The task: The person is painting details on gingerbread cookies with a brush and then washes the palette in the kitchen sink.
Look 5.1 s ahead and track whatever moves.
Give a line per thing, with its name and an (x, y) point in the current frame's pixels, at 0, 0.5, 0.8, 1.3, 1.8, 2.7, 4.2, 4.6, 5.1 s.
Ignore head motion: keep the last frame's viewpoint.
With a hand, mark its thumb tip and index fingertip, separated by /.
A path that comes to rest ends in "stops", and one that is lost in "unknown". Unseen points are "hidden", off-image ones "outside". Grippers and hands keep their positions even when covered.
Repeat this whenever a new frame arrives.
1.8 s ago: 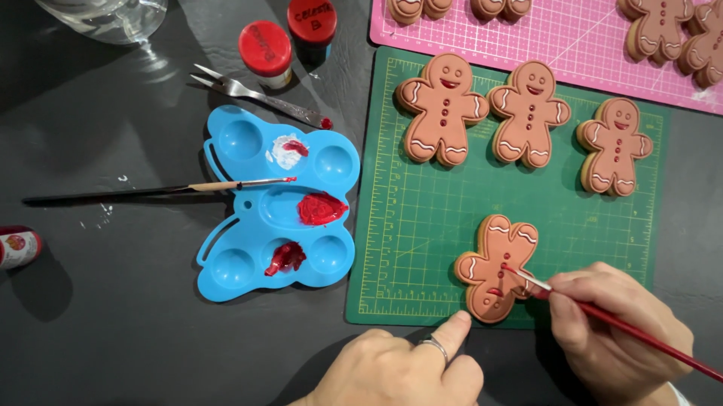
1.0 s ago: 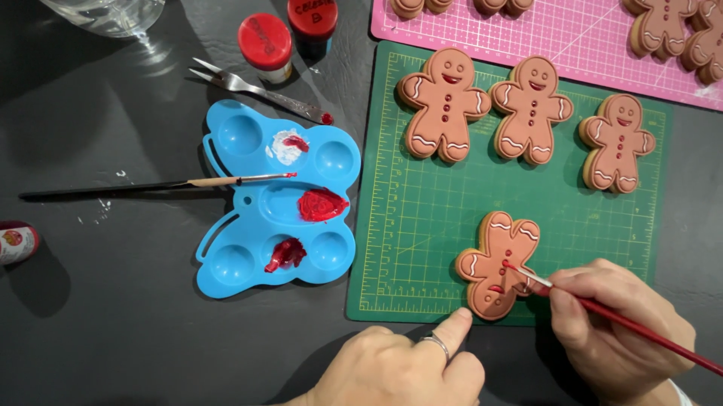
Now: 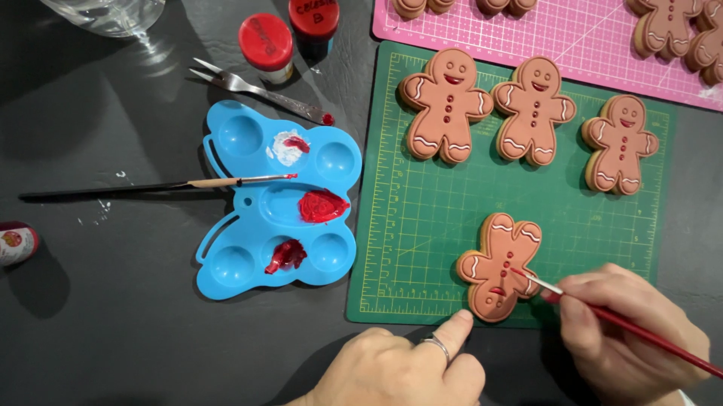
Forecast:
red-handled paintbrush: (619, 321) (620, 311) (619, 309) (617, 308) (643, 318) (688, 347) (689, 291) (686, 290) (657, 321)
left hand: (443, 375)/(433, 388) (444, 377)/(434, 387) (437, 376)/(433, 387) (437, 374)/(432, 388) (463, 373)/(436, 386) (458, 374)/(442, 350) (444, 360)/(428, 344) stops
right hand: (569, 286)/(572, 287) (572, 278)/(575, 275) (564, 276)/(570, 274) (566, 274)/(571, 273) (613, 291)/(609, 290) (653, 294)/(604, 268) (630, 282)/(594, 282) (633, 283)/(596, 283) (601, 295)/(602, 256)

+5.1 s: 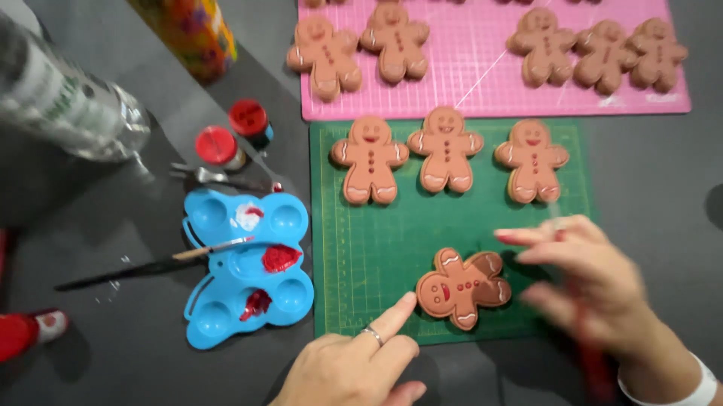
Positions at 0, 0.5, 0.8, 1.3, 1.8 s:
gingerbread man cookie: (463, 288) (461, 291) (505, 246) (476, 53) (465, 46)
red-handled paintbrush: (578, 310) (534, 310) (589, 284) (504, 68) hidden
left hand: (414, 379)/(393, 361) (412, 371)/(402, 357) outside outside/(420, 405) (431, 400)/(429, 383)
right hand: (531, 294)/(524, 260) (494, 319)/(505, 291) (526, 284)/(553, 255) (470, 79)/(521, 46) (509, 76)/(546, 77)

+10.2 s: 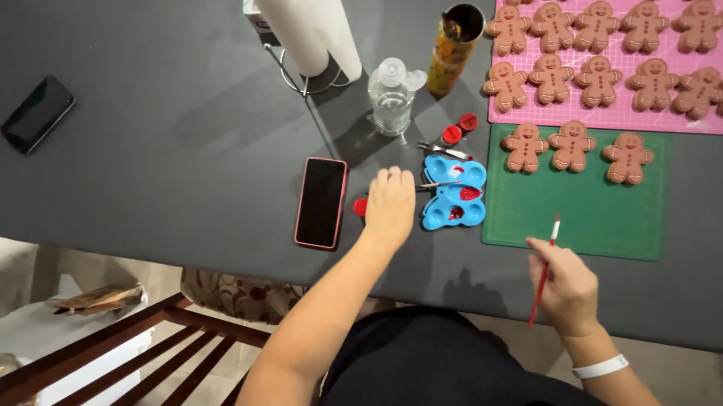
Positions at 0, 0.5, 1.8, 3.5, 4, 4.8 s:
red-handled paintbrush: (544, 271) (497, 234) (460, 217) (471, 256) outside outside
black-handled paintbrush: (425, 188) (472, 220) hidden (487, 281) outside outside
blue butterfly paint palette: (454, 193) (454, 193) (453, 179) (500, 313) outside outside
left hand: (397, 188)/(405, 188) (471, 247)/(467, 244) (441, 200)/(440, 175) (475, 280)/(471, 291) outside outside
right hand: (533, 255)/(531, 242) (502, 242)/(500, 212) (463, 187)/(473, 192) outside outside outside

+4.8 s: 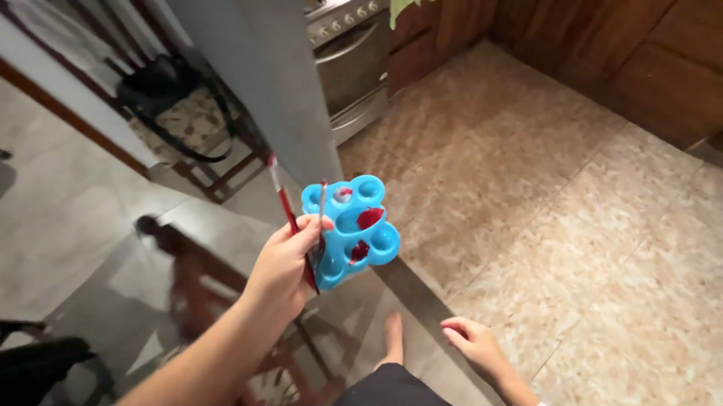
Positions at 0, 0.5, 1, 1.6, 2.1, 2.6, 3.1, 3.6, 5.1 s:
red-handled paintbrush: (293, 223) (462, 55) outside outside outside outside outside outside outside
black-handled paintbrush: (320, 231) (477, 55) outside outside outside outside outside outside outside
blue butterfly paint palette: (350, 227) outside outside outside outside outside stops
left hand: (319, 218)/(327, 227) (479, 49)/(482, 53) outside outside outside outside outside outside outside

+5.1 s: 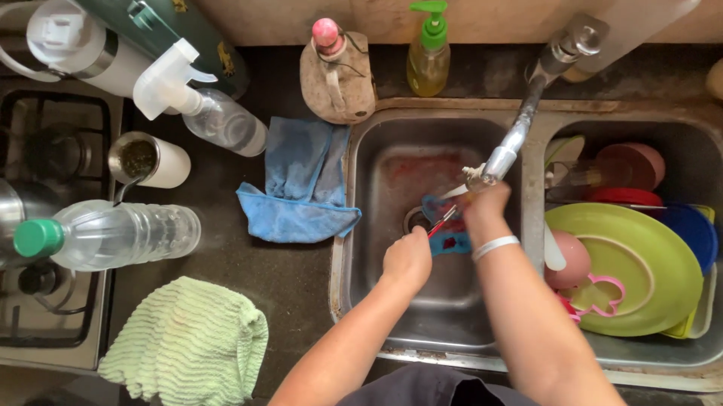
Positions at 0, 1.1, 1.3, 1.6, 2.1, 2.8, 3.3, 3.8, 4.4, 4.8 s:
red-handled paintbrush: (436, 227) (434, 225) (438, 225) (430, 225) (429, 225) (429, 221) (419, 199) (409, 205) (434, 227) (432, 234)
black-handled paintbrush: (446, 218) hidden hidden hidden hidden hidden (431, 200) (423, 206) hidden hidden
yellow and green sponge: hidden (440, 189) (454, 191) (437, 198) (436, 197) (439, 200) (437, 203) (453, 210) (382, 258) (382, 258)
left hand: (414, 246)/(417, 243) (428, 235)/(426, 239) (433, 241)/(431, 251) (439, 239)/(433, 253) (437, 241)/(434, 253) (437, 236)/(437, 248) (426, 212)/(432, 216) (418, 218)/(423, 230) (442, 233)/(444, 248) (439, 236)/(443, 250)
right hand: (486, 171)/(474, 173) (448, 172)/(442, 181) (466, 181)/(458, 176) (434, 183)/(438, 192) (438, 181)/(440, 178) (442, 187)/(438, 181) (446, 179)/(442, 180) (446, 187)/(439, 206) (451, 183)/(436, 190) (447, 180)/(431, 196)

